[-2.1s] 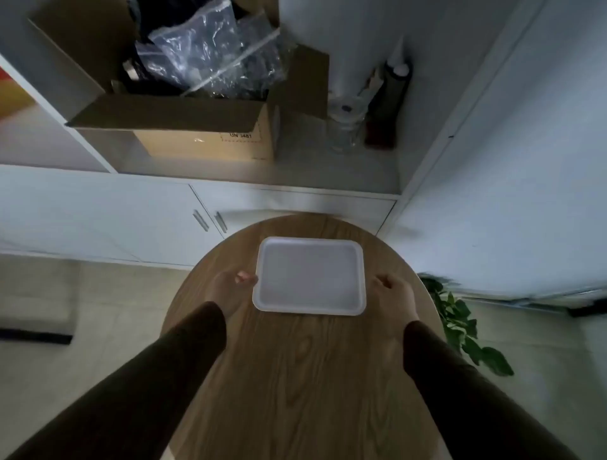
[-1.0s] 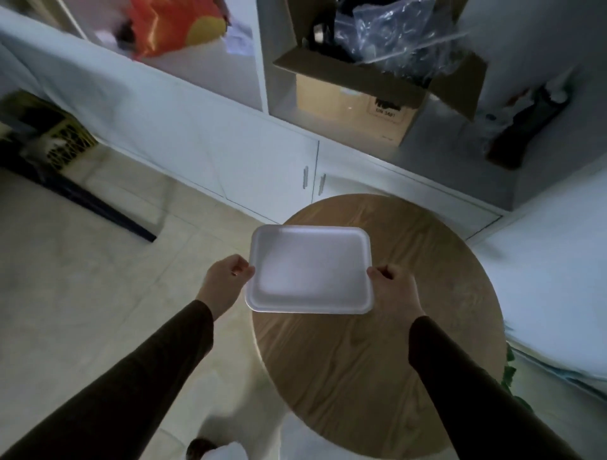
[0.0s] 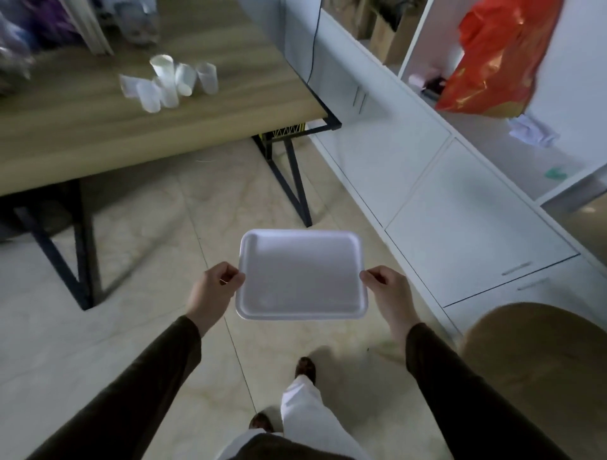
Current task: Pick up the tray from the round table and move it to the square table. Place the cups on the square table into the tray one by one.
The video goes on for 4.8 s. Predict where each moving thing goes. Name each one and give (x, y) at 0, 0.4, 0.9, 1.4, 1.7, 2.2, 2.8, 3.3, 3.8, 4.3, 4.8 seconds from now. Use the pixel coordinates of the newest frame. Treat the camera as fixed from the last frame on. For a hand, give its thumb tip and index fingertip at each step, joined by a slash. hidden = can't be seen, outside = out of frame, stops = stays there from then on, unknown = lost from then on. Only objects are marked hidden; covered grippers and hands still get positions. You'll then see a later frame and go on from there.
white rectangular tray: (302, 274) (264, 213) (200, 161) (177, 110) (162, 95) (131, 73) (121, 75) (119, 77) (124, 74) (113, 85) (97, 96)
translucent plastic cup: (208, 79) (208, 79) (208, 79) (208, 79) (208, 79) (208, 79) (208, 79) (197, 61) (79, 49) (78, 83) (56, 92)
left hand: (241, 277)/(237, 286) (209, 223)/(207, 232) (147, 174)/(145, 182) (130, 122)/(128, 128) (114, 106)/(114, 112) (83, 74)/(92, 88) (69, 67)/(92, 84) (65, 70)/(89, 82) (72, 70)/(95, 81) (59, 82)/(83, 92) (40, 91)/(61, 96)
right hand: (362, 275)/(364, 284) (317, 207)/(318, 214) (249, 151)/(250, 159) (223, 102)/(226, 110) (205, 87)/(208, 95) (176, 64)/(178, 71) (183, 55)/(188, 53) (182, 57)/(195, 43) (64, 44)/(69, 22) (87, 35)/(98, 22) (158, 76)/(171, 68)

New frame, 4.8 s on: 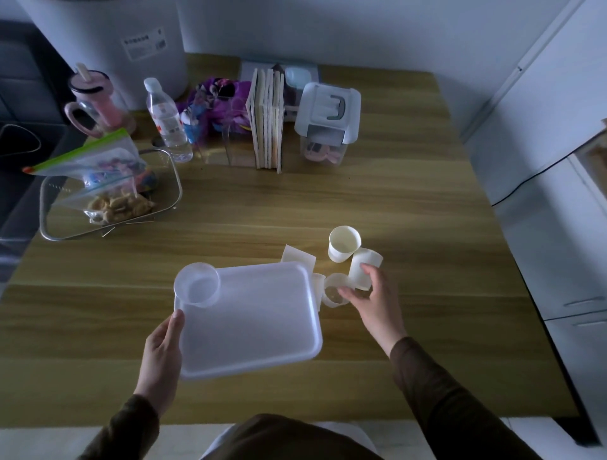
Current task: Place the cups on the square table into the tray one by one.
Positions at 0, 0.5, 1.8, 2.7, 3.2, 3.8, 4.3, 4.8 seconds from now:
white rectangular tray: (248, 320) (240, 325) (227, 342) (236, 338) (247, 338) (222, 339) (219, 341) (248, 329)
translucent plastic cup: (198, 285) (191, 294) (177, 313) (188, 307) (201, 304) (171, 311) (168, 316) (201, 297)
translucent plastic cup: (336, 290) (341, 287) (174, 309) (186, 303) (198, 300) (168, 308) (165, 312) (200, 294)
translucent plastic cup: (317, 291) (317, 291) (317, 291) (308, 279) (246, 297) (219, 302) (215, 305) (244, 293)
translucent plastic cup: (299, 258) (299, 258) (299, 258) (299, 258) (299, 258) (296, 260) (296, 258) (265, 260)
left hand: (178, 309)/(202, 308) (171, 318)/(196, 316) (157, 335)/(181, 332) (165, 329)/(192, 330) (178, 326)/(205, 328) (151, 334)/(176, 332) (148, 339)/(174, 338) (180, 318)/(204, 320)
right hand: (339, 290)/(359, 269) (329, 299)/(342, 267) (310, 281)/(329, 268) (292, 289)/(312, 272) (238, 320)/(255, 286) (282, 268)/(297, 243) (286, 270)/(296, 242) (244, 286)/(262, 253)

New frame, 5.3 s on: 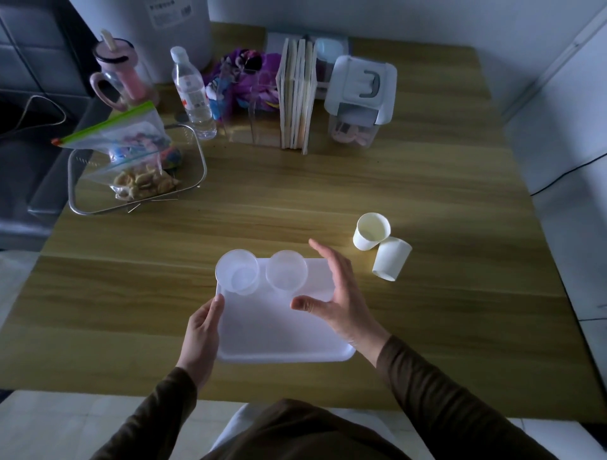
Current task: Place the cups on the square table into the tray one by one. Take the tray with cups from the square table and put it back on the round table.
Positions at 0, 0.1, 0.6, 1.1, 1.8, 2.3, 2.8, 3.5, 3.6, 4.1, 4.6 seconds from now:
white rectangular tray: (283, 311) (285, 310) (294, 307) (303, 308) (301, 309) (287, 308) (289, 303) (305, 301) (307, 300) (333, 292) (379, 348)
translucent plastic cup: (239, 274) (239, 274) (250, 273) (262, 271) (255, 271) (244, 274) (247, 269) (263, 263) (264, 262) (299, 245) (370, 283)
translucent plastic cup: (237, 270) (238, 270) (249, 269) (260, 267) (253, 267) (242, 270) (245, 265) (261, 259) (263, 258) (299, 241) (372, 280)
translucent plastic cup: (286, 275) (286, 275) (295, 273) (305, 273) (300, 271) (286, 274) (289, 269) (305, 265) (306, 265) (343, 258) (410, 319)
translucent plastic cup: (286, 270) (286, 270) (295, 269) (306, 269) (301, 268) (287, 269) (290, 264) (307, 261) (309, 260) (346, 254) (415, 318)
white paper cup: (392, 258) (392, 258) (391, 258) (397, 266) (346, 275) (329, 273) (330, 268) (347, 278) (350, 279) (383, 281) (444, 369)
white paper cup: (371, 231) (371, 231) (371, 231) (371, 231) (371, 231) (372, 231) (381, 218) (350, 264) (353, 265) (390, 270) (458, 362)
left hand: (219, 295)/(243, 299) (220, 293)/(242, 297) (232, 291)/(254, 295) (242, 289)/(262, 294) (238, 291)/(259, 294) (227, 294)/(247, 297) (230, 289)/(250, 292) (245, 283)/(265, 287) (246, 281)/(266, 285) (276, 259)/(291, 272) (343, 288)/(330, 310)
right hand: (290, 302)/(310, 244) (322, 277)/(346, 239) (375, 251)/(401, 260) (381, 274)/(400, 264) (342, 306)/(373, 259) (360, 239)/(389, 212) (367, 226)/(394, 198) (367, 264)/(380, 243) (386, 267)/(384, 266) (391, 297)/(397, 317) (445, 397)/(437, 414)

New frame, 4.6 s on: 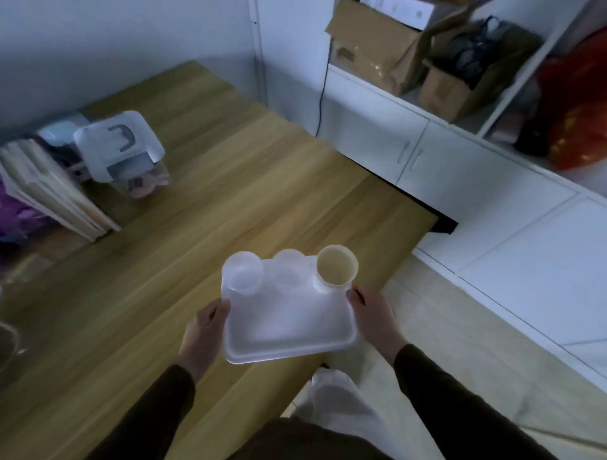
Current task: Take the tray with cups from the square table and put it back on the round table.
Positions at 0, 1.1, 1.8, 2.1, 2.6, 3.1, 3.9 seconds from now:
white rectangular tray: (289, 309) outside outside outside outside outside outside
translucent plastic cup: (244, 275) outside outside outside outside outside outside
translucent plastic cup: (243, 271) outside outside outside outside outside outside
translucent plastic cup: (290, 271) outside outside outside outside outside outside
translucent plastic cup: (289, 267) outside outside outside outside outside outside
white paper cup: (334, 279) outside outside outside outside outside outside
white paper cup: (337, 267) outside outside outside outside outside outside
left hand: (229, 298)/(236, 322) outside outside outside outside outside outside
right hand: (351, 294)/(354, 309) outside outside outside outside outside outside

